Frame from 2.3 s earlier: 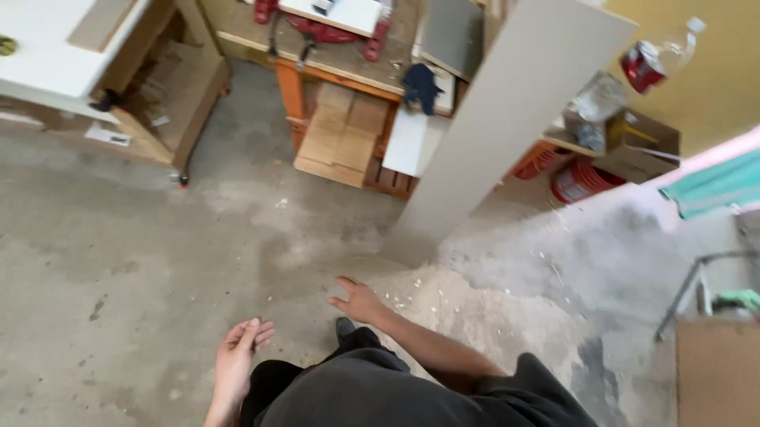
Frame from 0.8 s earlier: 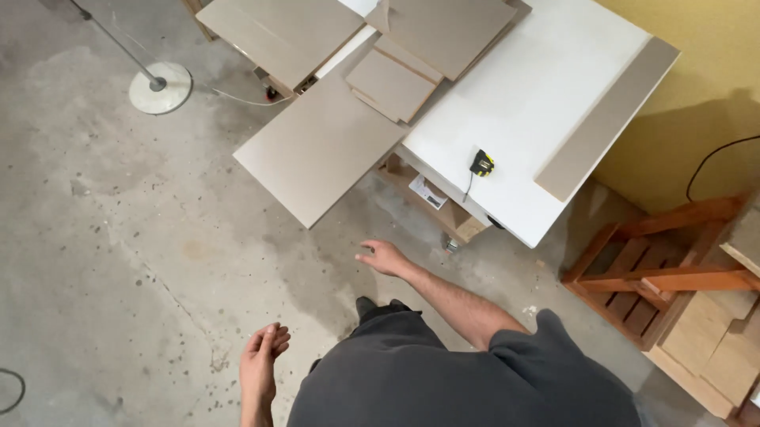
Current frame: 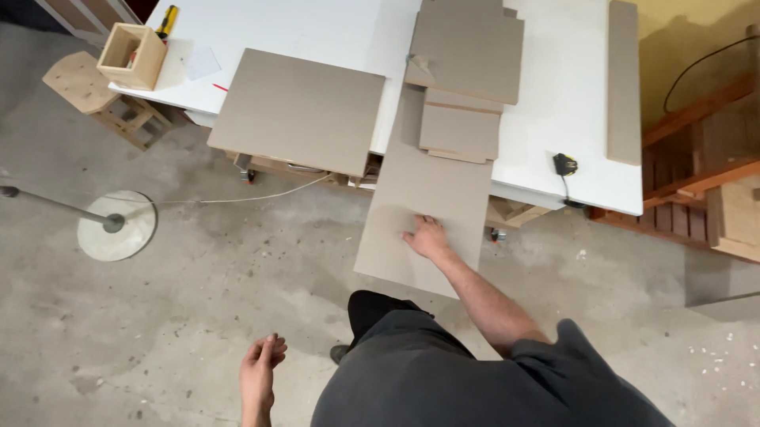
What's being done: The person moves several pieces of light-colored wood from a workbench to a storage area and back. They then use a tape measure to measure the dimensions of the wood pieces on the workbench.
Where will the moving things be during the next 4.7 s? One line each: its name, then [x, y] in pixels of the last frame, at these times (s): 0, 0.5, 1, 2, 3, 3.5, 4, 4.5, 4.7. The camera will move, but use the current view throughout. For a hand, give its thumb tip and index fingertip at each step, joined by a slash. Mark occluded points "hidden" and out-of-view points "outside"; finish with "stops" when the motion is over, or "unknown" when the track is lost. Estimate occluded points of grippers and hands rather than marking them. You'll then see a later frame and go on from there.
wide rectangular taupe wood panel: [299, 110] [299, 110] [304, 110] [279, 59] [456, 52] stops
black and yellow tape measure: [565, 165] [565, 165] [565, 165] [565, 165] [565, 165] [565, 147] [565, 126] [372, 78] [363, 86]
left hand: [271, 338]/[278, 338] [216, 227]/[224, 232] [210, 142]/[210, 146] [197, 69]/[188, 82] [397, 48]/[386, 63] [382, 55]/[374, 69] [372, 47]/[369, 55] [364, 70]/[363, 77] [358, 82]/[361, 87]
right hand: [403, 234]/[415, 215] [351, 173]/[364, 166] [363, 148]/[376, 153] [361, 77]/[381, 101] [536, 59]/[539, 86] [550, 152]/[572, 162] [553, 120]/[562, 131] [357, 86]/[381, 86] [355, 95]/[372, 86]

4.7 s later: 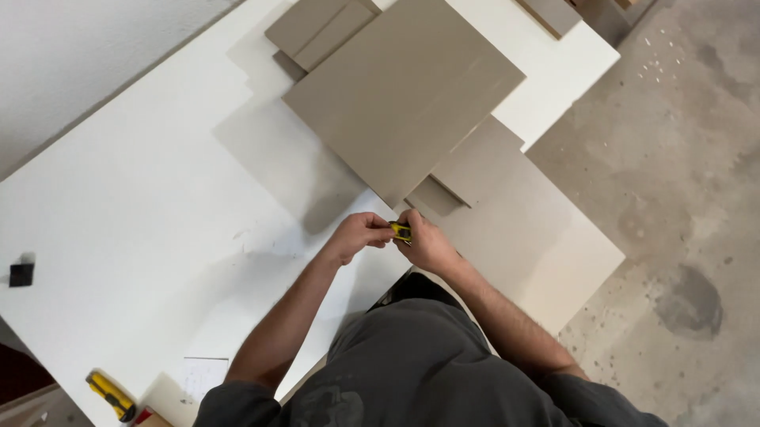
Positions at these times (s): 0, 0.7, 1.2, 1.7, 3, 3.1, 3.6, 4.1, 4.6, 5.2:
black and yellow tape measure: [403, 231] [426, 232] [423, 235] [420, 236] [441, 248] [446, 258] [535, 257] [590, 228] [526, 111] [515, 76]
left hand: [395, 234]/[388, 229] [291, 87]/[285, 89] [292, 90]/[288, 91] [289, 96]/[285, 94] [339, 198]/[339, 192] [365, 226]/[365, 220] [415, 258]/[409, 252] [465, 285]/[460, 280] [387, 206]/[383, 202] [425, 205]/[419, 194]
right hand: [397, 242]/[403, 221] [422, 238]/[419, 215] [421, 238]/[422, 217] [418, 240]/[419, 218] [436, 257]/[432, 235] [443, 265]/[436, 246] [535, 265]/[524, 249] [593, 233]/[578, 225] [531, 117]/[517, 112] [526, 79]/[508, 77]

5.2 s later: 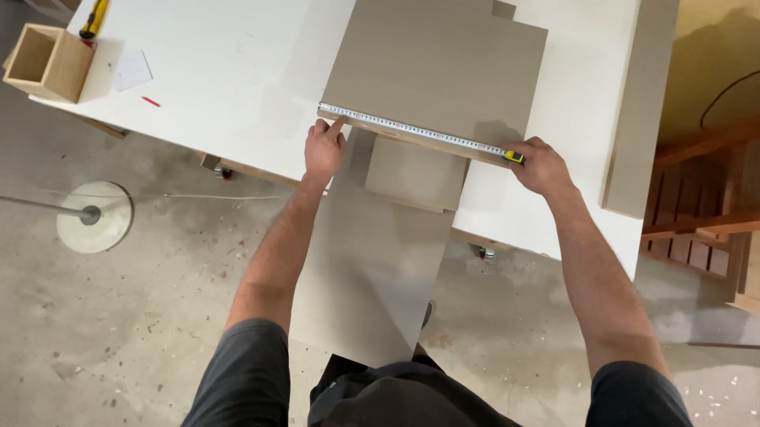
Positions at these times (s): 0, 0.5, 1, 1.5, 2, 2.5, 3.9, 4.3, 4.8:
black and yellow tape measure: [513, 157] [541, 169] [548, 171] [544, 166] [552, 169] [572, 178] [604, 191] [626, 197] [635, 200]
left hand: [338, 134]/[343, 121] [342, 143]/[347, 120] [344, 145]/[346, 118] [357, 154]/[358, 122] [375, 158]/[375, 127] [377, 160]/[374, 126] [438, 184]/[440, 147] stops
right hand: [513, 165]/[503, 146] [536, 175]/[530, 159] [545, 178]/[538, 162] [543, 173]/[534, 158] [550, 178]/[543, 161] [570, 184]/[562, 169] [598, 199]/[592, 183] [621, 204]/[613, 186] [631, 205]/[625, 188]

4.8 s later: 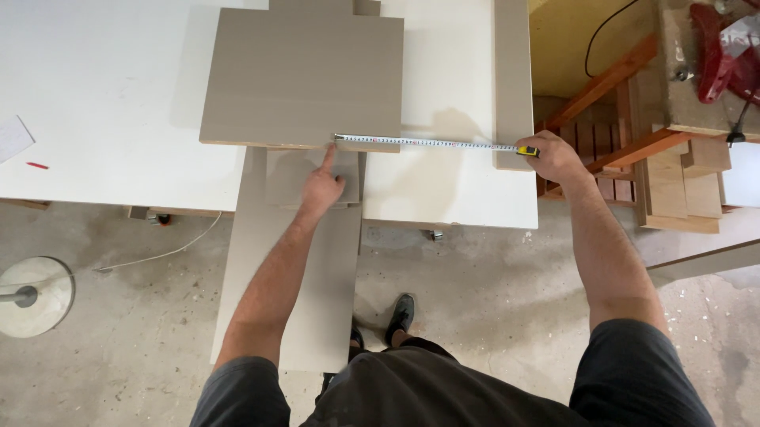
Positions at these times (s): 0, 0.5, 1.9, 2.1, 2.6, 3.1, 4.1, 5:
black and yellow tape measure: [527, 151] [527, 151] [247, 368] [173, 424] [100, 396] [103, 293] [205, 124] outside
left hand: [340, 179]/[332, 144] [367, 179]/[362, 146] [239, 364]/[259, 356] [171, 407]/[189, 403] [93, 368]/[110, 379] [111, 271]/[111, 270] [218, 104]/[224, 109] [291, 4]/[270, 2]
right hand: [526, 157]/[517, 142] [524, 157]/[515, 143] [249, 385]/[242, 350] outside/[179, 414] [156, 334]/[179, 314] [188, 230]/[204, 228] [383, 88]/[403, 92] [290, 161]/[291, 180]

